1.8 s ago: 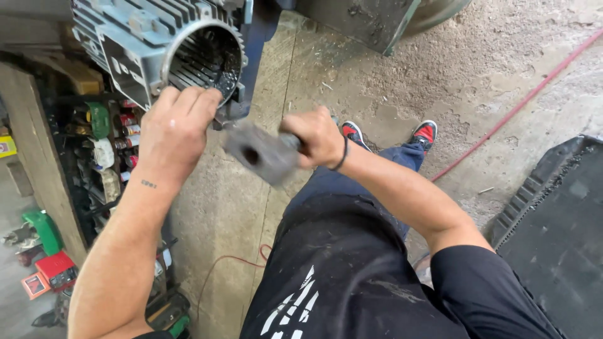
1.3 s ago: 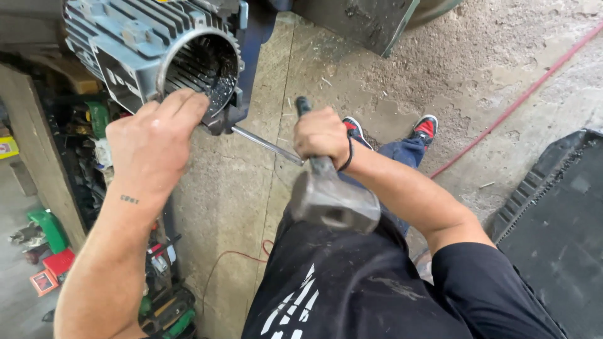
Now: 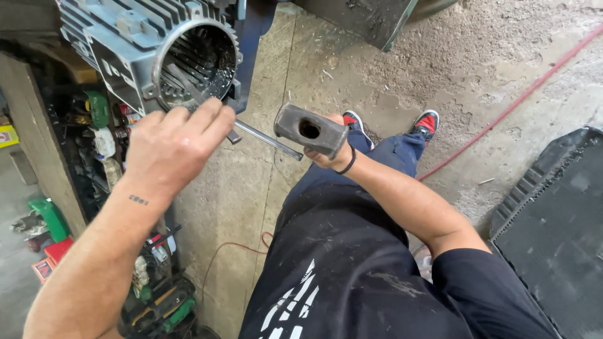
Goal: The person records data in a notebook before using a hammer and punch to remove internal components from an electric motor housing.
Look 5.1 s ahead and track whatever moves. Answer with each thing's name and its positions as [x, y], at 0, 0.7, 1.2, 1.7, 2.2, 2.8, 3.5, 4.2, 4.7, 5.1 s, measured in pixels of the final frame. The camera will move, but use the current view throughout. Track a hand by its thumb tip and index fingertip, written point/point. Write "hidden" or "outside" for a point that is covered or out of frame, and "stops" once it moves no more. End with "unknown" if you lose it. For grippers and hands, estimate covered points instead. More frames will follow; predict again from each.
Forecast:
short-handled sledgehammer: [313, 134] [249, 125] [276, 152] [323, 129] [405, 131] outside outside stops
steel punch: [201, 102] [201, 117] [209, 112] [218, 107] outside hidden hidden hidden hidden hidden
left hand: [215, 103]/[220, 111] [174, 96]/[197, 100] [172, 90]/[174, 95] [240, 119]/[254, 118] [351, 12]/outside [249, 163]/[258, 154] [139, 92]/[145, 77] [121, 48]/[120, 38] outside outside
right hand: [312, 129]/[313, 130] [270, 122]/[275, 130] [275, 141]/[278, 136] [318, 145]/[319, 138] [425, 131]/[432, 115] outside [302, 124]/[312, 122] [98, 67]/[101, 66] [63, 16]/[68, 18] outside/[41, 2]

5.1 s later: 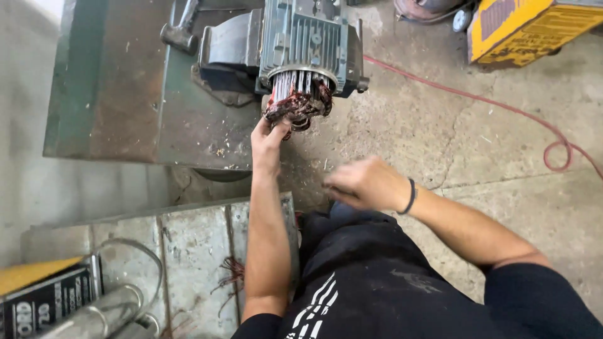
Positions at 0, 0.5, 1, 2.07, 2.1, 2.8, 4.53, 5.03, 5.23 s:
copper winding bundle with white sleeves: [278, 109] [275, 110] [190, 295] [208, 277] stops
copper winding bundle with white sleeves: [290, 102] hidden hidden [296, 73] [298, 74] [265, 111] [128, 307] hidden hidden
copper winding bundle with white sleeves: [308, 102] [308, 102] [308, 102] [308, 102] [308, 102] [308, 102] hidden [295, 91] [295, 88]
left hand: [289, 120]/[284, 114] [289, 118]/[290, 126] [199, 314]/[195, 325] [273, 266]/[269, 249] [279, 271]/[276, 253] [264, 150]/[263, 126] [159, 301]/[140, 312] [218, 210]/[208, 203] [301, 84]/[295, 66]
right hand: [327, 189]/[329, 185] [261, 92]/[265, 72] unknown

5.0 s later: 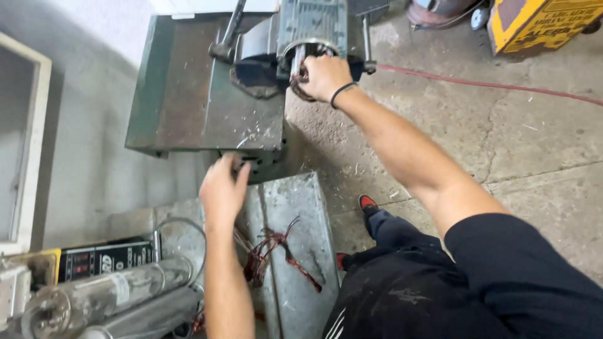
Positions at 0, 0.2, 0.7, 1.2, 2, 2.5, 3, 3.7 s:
copper winding bundle with white sleeves: [306, 72] [305, 72] [315, 80] [326, 82] [319, 82] [322, 91] [327, 206] [246, 233]
left hand: [248, 166]/[240, 163] [302, 49]/[297, 38] [338, 37]/[331, 1] [339, 30]/outside [338, 31]/outside [343, 30]/[331, 18] [336, 97]/[335, 69] [318, 153]/[311, 147]
right hand: [298, 81]/[310, 81] [297, 79]/[305, 78] [300, 93]/[309, 88] [302, 97]/[315, 91] [301, 95]/[306, 90] [304, 114]/[310, 117] [324, 229]/[330, 221] [381, 123]/[364, 130]

